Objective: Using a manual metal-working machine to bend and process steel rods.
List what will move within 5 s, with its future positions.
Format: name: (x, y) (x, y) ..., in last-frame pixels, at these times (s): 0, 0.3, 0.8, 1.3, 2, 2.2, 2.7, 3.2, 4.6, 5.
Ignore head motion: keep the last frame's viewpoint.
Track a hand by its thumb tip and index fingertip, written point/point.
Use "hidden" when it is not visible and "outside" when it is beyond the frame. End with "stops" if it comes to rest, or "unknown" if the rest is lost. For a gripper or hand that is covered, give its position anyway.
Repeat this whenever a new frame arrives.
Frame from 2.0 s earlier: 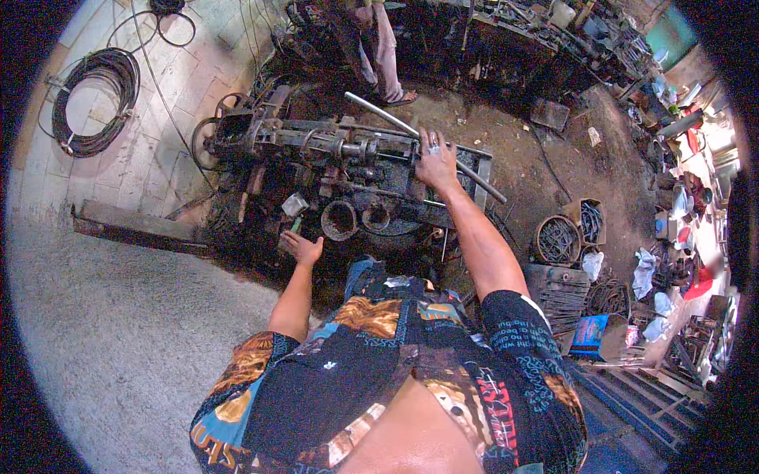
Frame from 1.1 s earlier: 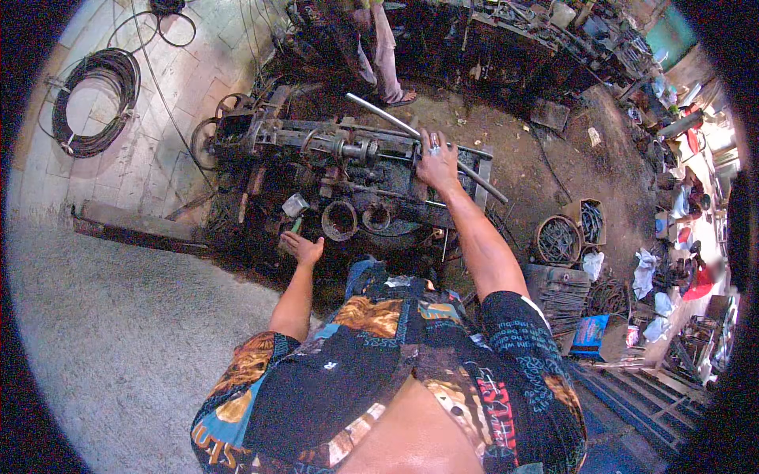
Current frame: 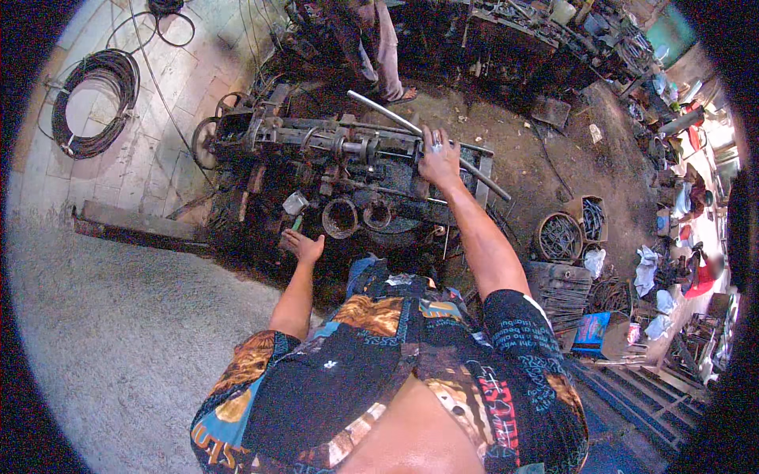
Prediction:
right hand: (424, 161)/(428, 126) (427, 158)/(428, 125) (428, 158)/(430, 127) (428, 156)/(430, 127) (429, 155)/(431, 126) (428, 156)/(430, 125) (430, 156)/(434, 128) (430, 155)/(434, 129) (452, 178)/(461, 147) (451, 177)/(459, 146)

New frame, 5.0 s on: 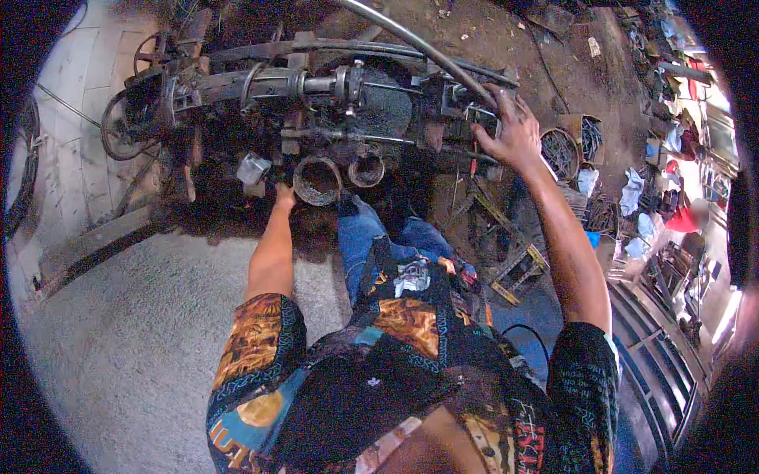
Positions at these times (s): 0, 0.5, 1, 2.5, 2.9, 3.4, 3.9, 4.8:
long silver lever bar: (459, 73) (456, 74) (463, 74) (458, 78) (457, 85) (445, 91) (440, 83) (441, 83)
left hand: (298, 181)/(290, 181) (301, 195)/(287, 188) (322, 228)/(319, 230) (383, 7)/(360, 3) (376, 8)/(348, 19) (361, 31)/(339, 51) (350, 114)/(337, 136) (258, 183)/(274, 177)
right hand: (475, 127)/(489, 85) (472, 121)/(486, 81) (470, 116)/(485, 85) (520, 120)/(519, 128) (516, 123)/(515, 134) (520, 123)/(522, 126) (507, 46)/(513, 49) (462, 43)/(479, 39)

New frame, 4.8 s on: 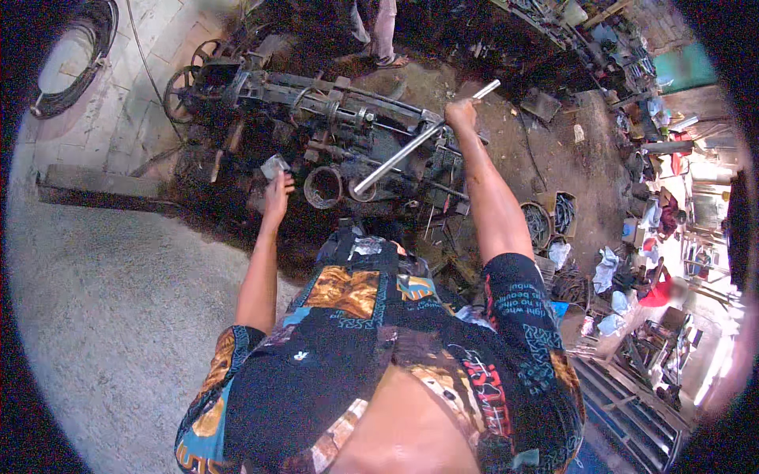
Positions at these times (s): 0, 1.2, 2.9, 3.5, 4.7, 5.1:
long silver lever bar: (429, 133) (443, 136) (433, 133) (445, 116) (434, 132) (434, 132)
left hand: (279, 172)/(290, 176) (272, 203)/(282, 207) (279, 198)/(289, 202) (282, 198)/(292, 204) (290, 200)/(297, 207) (288, 245)/(294, 251)
right hand: (447, 104)/(461, 104) (425, 84)/(439, 91) (438, 100)/(452, 109) (431, 147)/(444, 151) (448, 149)/(458, 128) (431, 155)/(431, 137)

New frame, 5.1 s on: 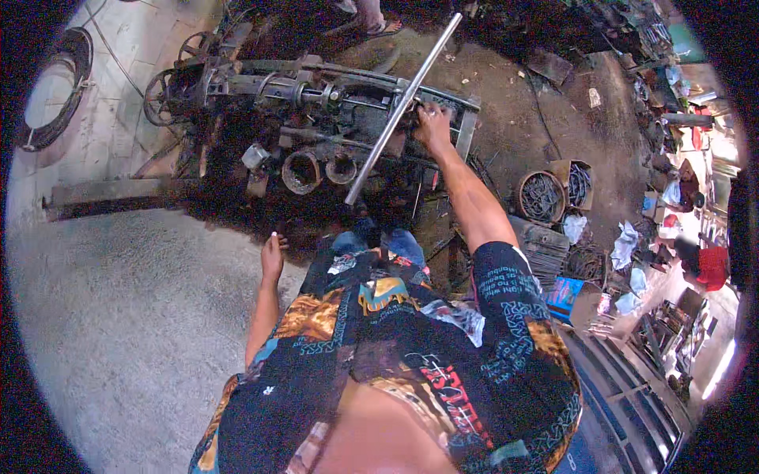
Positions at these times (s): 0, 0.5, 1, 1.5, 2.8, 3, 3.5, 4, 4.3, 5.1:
thin dark steel rod: (382, 107) (384, 109) (391, 110) (397, 112) (430, 122) (437, 145) (456, 149) (433, 115) (418, 102) (405, 84)
left hand: (273, 232)/(283, 237) (275, 249)/(282, 250) (269, 239)/(278, 243) (267, 234)/(274, 240) (265, 229)/(273, 233) (272, 216)/(279, 221) (287, 181)/(294, 187) (281, 168)/(290, 175) (280, 171)/(289, 176) (278, 178)/(288, 184)
right hand: (419, 127)/(417, 108) (421, 125)/(415, 114) (420, 126)/(417, 115) (419, 125)/(416, 116) (440, 140)/(440, 130) (453, 161)/(456, 153) (457, 170)/(463, 164) (435, 142)/(447, 134) (424, 130)/(435, 121) (417, 115)/(423, 100)

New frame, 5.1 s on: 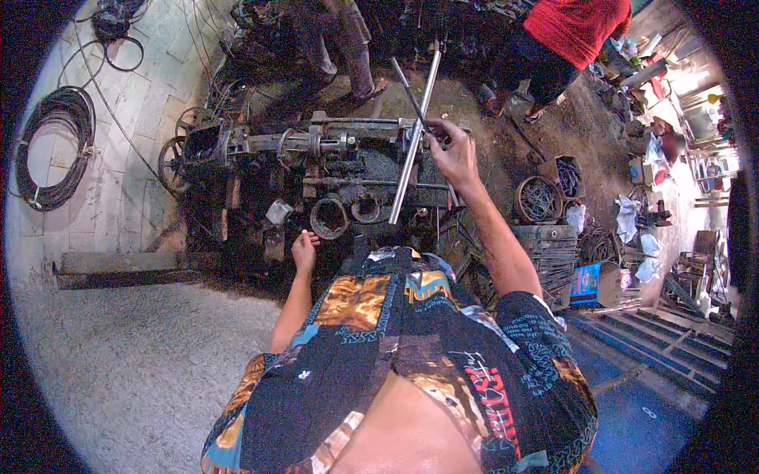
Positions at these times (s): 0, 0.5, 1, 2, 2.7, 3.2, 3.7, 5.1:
thin dark steel rod: (419, 113) (420, 114) (424, 128) (424, 86) (432, 95) (459, 104) (501, 181) (478, 244)
left hand: (304, 230)/(314, 235) (304, 233)/(313, 238) (304, 237)/(313, 243) (305, 240)/(315, 246) (308, 243)/(317, 249) (319, 242)/(326, 249) (347, 262)/(347, 273) (367, 258)/(360, 267)
right hand: (430, 137)/(432, 124) (429, 141)/(423, 131) (423, 139)/(420, 124) (428, 111)/(432, 101) (433, 120)/(439, 114) (465, 123)/(466, 118) (500, 185)/(502, 180) (473, 256)/(471, 258)

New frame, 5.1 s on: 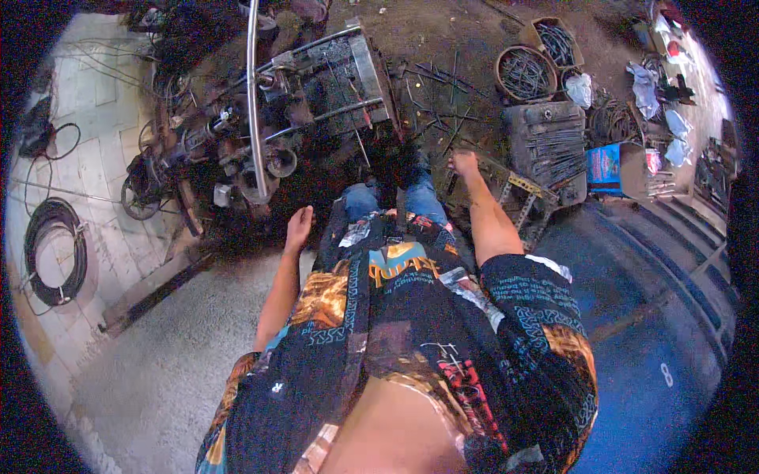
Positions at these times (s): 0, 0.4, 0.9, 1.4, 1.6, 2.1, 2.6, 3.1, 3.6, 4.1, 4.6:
thin dark steel rod: (455, 142) (452, 165) (488, 158) (538, 163) (549, 173) (542, 168) (544, 168) (546, 168) hidden hidden hidden
left hand: (310, 206)/(311, 216) (313, 195)/(311, 197) (365, 179)/(355, 178) (471, 140)/(461, 135) (497, 139)/(487, 133) (484, 138)/(476, 133) (477, 132)/(468, 126) (476, 134)/(467, 128) (473, 138)/(464, 131) (470, 131)/(460, 126) (467, 131)/(457, 126)
right hand: (453, 157)/(451, 159) (455, 173)/(453, 171) (493, 158)/(491, 155) (532, 164)/(531, 163) (538, 170)/(535, 170) (533, 173)/(540, 181) (531, 171)/(534, 176) (535, 171)/(534, 175) (537, 170)/(540, 173) (540, 178)/(543, 183) (542, 183)/(544, 190)

